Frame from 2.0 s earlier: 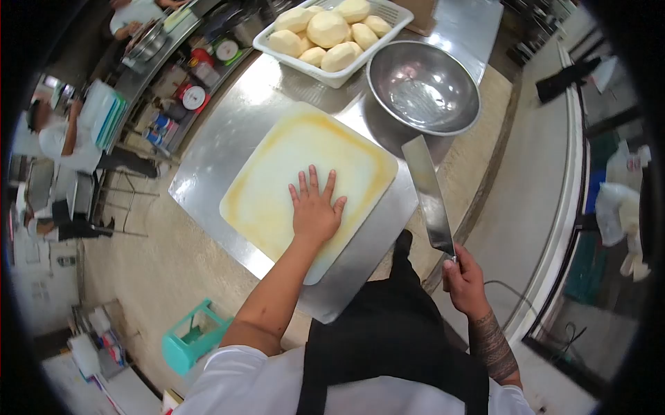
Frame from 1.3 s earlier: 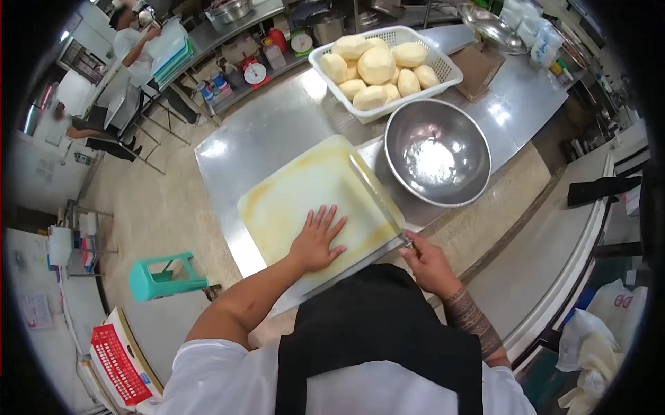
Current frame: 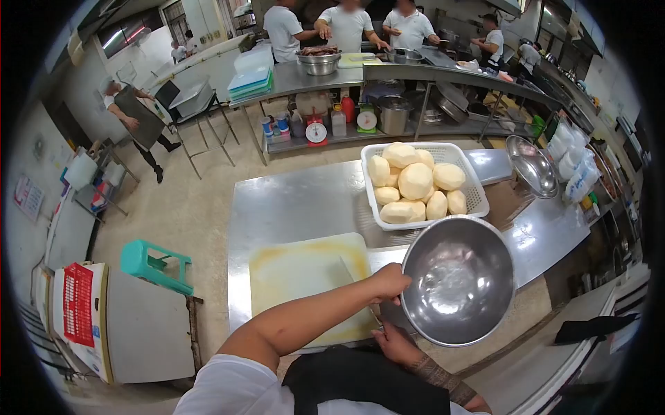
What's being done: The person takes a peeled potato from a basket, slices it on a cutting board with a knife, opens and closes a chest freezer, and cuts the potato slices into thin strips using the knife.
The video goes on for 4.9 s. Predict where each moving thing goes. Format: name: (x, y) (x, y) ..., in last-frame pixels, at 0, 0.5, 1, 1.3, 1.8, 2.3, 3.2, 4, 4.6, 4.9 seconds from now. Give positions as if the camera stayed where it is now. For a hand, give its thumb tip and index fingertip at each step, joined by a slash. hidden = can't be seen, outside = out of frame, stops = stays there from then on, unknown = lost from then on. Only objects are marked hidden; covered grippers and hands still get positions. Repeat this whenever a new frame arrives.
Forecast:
steel cleaver knife: (359, 285) (353, 296) (365, 296) (412, 294) (477, 282) (478, 270) (486, 263) (428, 254) (322, 289) (317, 294)
steel mixing bowl: (457, 280) (297, 189) (286, 198) stops
white basket of peeled potatoes: (422, 185) (422, 185) (422, 185) (422, 185) (422, 188) (429, 208) stops
large peeled potato: (416, 181) (416, 181) (416, 181) (416, 181) (416, 181) (416, 181) (421, 203) (352, 269) (291, 308) (289, 308)
left hand: (408, 282)/(405, 287) (273, 221)/(277, 218) (265, 224)/(272, 233) (352, 231)/(348, 229) (380, 215)/(372, 206) (380, 229)/(365, 216) (436, 208)/(416, 182) (337, 254)/(349, 252) (282, 309)/(273, 288) (298, 324)/(283, 296)
right hand: (374, 333)/(379, 317) (369, 335)/(375, 321) (375, 333)/(380, 321) (412, 339)/(414, 327) (468, 327)/(468, 316) (475, 315)/(474, 303) (479, 309)/(481, 296) (437, 305)/(434, 291) (340, 327)/(346, 315) (337, 329)/(342, 312)

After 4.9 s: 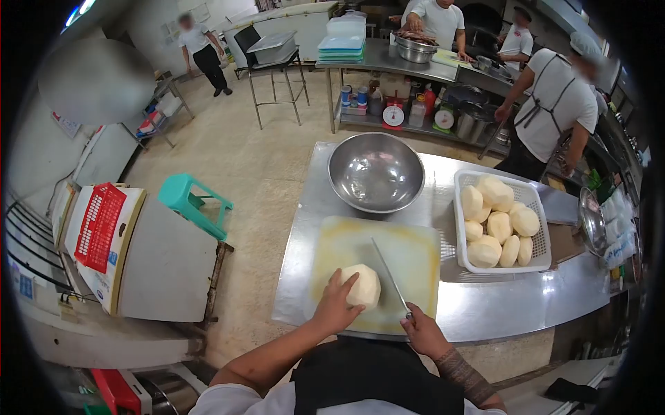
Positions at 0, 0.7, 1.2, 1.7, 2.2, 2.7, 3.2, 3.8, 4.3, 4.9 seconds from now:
steel cleaver knife: (392, 280) (395, 277) (389, 275) (383, 271) (381, 270) (378, 273) (376, 275) (374, 276) (373, 268) (373, 274)
left hand: (363, 306)/(357, 274) (363, 305)/(355, 271) (365, 303)/(369, 270) (363, 303)/(371, 271) (363, 305)/(371, 271) (362, 303)/(368, 269) (363, 304)/(367, 270) (364, 304)/(364, 271) (359, 304)/(362, 272) (360, 304)/(362, 277)
right hand: (403, 321)/(408, 305) (413, 312)/(412, 303) (406, 312)/(406, 307) (404, 313)/(404, 305) (403, 313)/(403, 304) (398, 310)/(400, 304) (393, 311)/(396, 306) (393, 314)/(396, 311) (393, 309)/(397, 306) (389, 319)/(392, 309)

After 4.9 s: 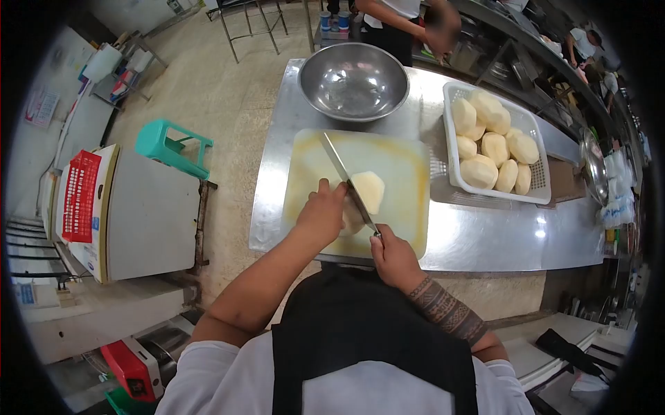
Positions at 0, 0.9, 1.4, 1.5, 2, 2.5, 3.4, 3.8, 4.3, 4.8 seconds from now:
right hand: (372, 240)/(375, 229) (377, 245)/(381, 235) (369, 239)/(376, 232) (372, 237)/(378, 231) (369, 239)/(376, 235) (366, 237)/(373, 235) (360, 240)/(368, 238) (361, 245)/(370, 244) (359, 245)/(369, 243) (366, 249)/(370, 234)

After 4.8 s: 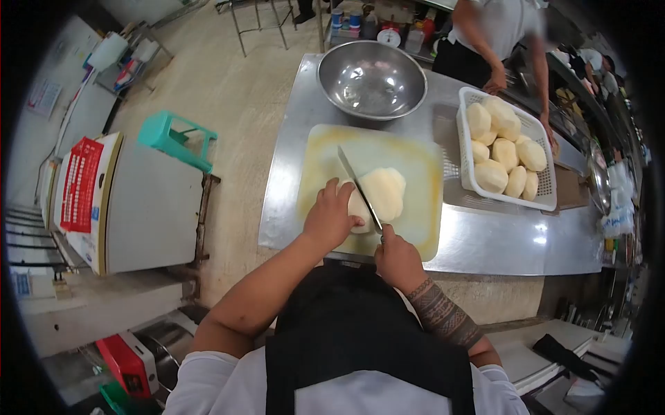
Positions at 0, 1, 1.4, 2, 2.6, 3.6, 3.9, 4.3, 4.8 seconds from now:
steel cleaver knife: (362, 192) (366, 189) (361, 194) (360, 195) (367, 196) (438, 213) (437, 211) (437, 223) (434, 222)
large peeled potato: (355, 210) (353, 209) (354, 207) (353, 210) (352, 211) (341, 204) stops
stack of potato slices: (384, 193) (384, 193) (384, 193) (384, 193) (384, 193) (384, 193) (391, 194) (389, 203) (398, 199)
left hand: (359, 222)/(349, 187) (353, 221)/(351, 187) (354, 221)/(349, 189) (354, 222)/(349, 189) (358, 219)/(345, 188) (335, 237)/(338, 211) (378, 225)/(406, 184) (369, 214)/(412, 184) (378, 209)/(414, 184)
right hand: (381, 248)/(386, 234) (390, 253)/(396, 244) (383, 248)/(388, 241) (383, 251)/(387, 242) (388, 245)/(393, 237) (436, 264)/(443, 259) (433, 266)/(441, 262) (422, 275)/(431, 272) (413, 275)/(424, 273)

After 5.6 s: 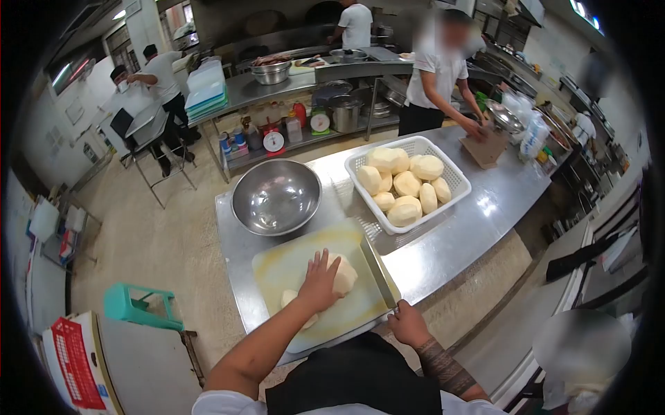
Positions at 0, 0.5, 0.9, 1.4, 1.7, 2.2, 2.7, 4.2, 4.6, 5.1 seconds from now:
steel cleaver knife: (379, 274) (340, 263) (321, 269) (373, 269) (371, 256) (359, 252) (357, 253) hidden hidden hidden
large peeled potato: (295, 306) (295, 306) (295, 306) (298, 305) (307, 299) (314, 300) (307, 304) hidden hidden hidden
left hand: (342, 295)/(337, 258) (299, 331)/(291, 324) (334, 314)/(329, 309) (292, 309)/(277, 299) (303, 291)/(287, 285) (311, 294)/(291, 289) (292, 308)/(279, 301) (98, 260)/(100, 270) (71, 235)/(74, 240) (53, 221)/(56, 224)
right hand: (391, 317)/(399, 312) (382, 301)/(387, 292) (370, 295)/(372, 284) (401, 302)/(406, 300) (396, 288)/(402, 283) (379, 286)/(385, 277) (373, 288)/(376, 277) (117, 245)/(119, 247) (75, 231)/(79, 239) (61, 219)/(59, 232)

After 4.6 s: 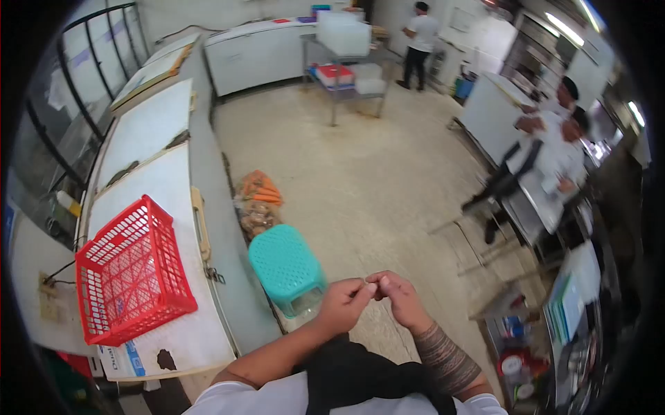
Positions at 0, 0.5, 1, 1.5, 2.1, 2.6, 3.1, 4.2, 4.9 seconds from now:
freezer lid with orange trim: (149, 79) (149, 79) (149, 79) (149, 79) (149, 79) (149, 79) (149, 79) (157, 72) (124, 77)
plain white freezer lid: (175, 47) (175, 47) (175, 47) (175, 47) (175, 47) (175, 47) (175, 47) (174, 37) (157, 42)
left hand: (373, 286)/(362, 304) (367, 103)/(365, 115) (311, 77)/(313, 83) (269, 51)/(270, 55) (233, 39)/(233, 42) (207, 38)/(207, 40) (189, 44)/(187, 44) (175, 38)/(173, 30) (147, 21)/(146, 21)
right hand: (384, 277)/(368, 284) (380, 117)/(352, 122) (335, 58)/(326, 68) (282, 45)/(279, 48) (257, 37)/(255, 37) (219, 33)/(217, 33) (205, 39)/(202, 37) (184, 27)/(183, 24) (167, 26)/(164, 25)

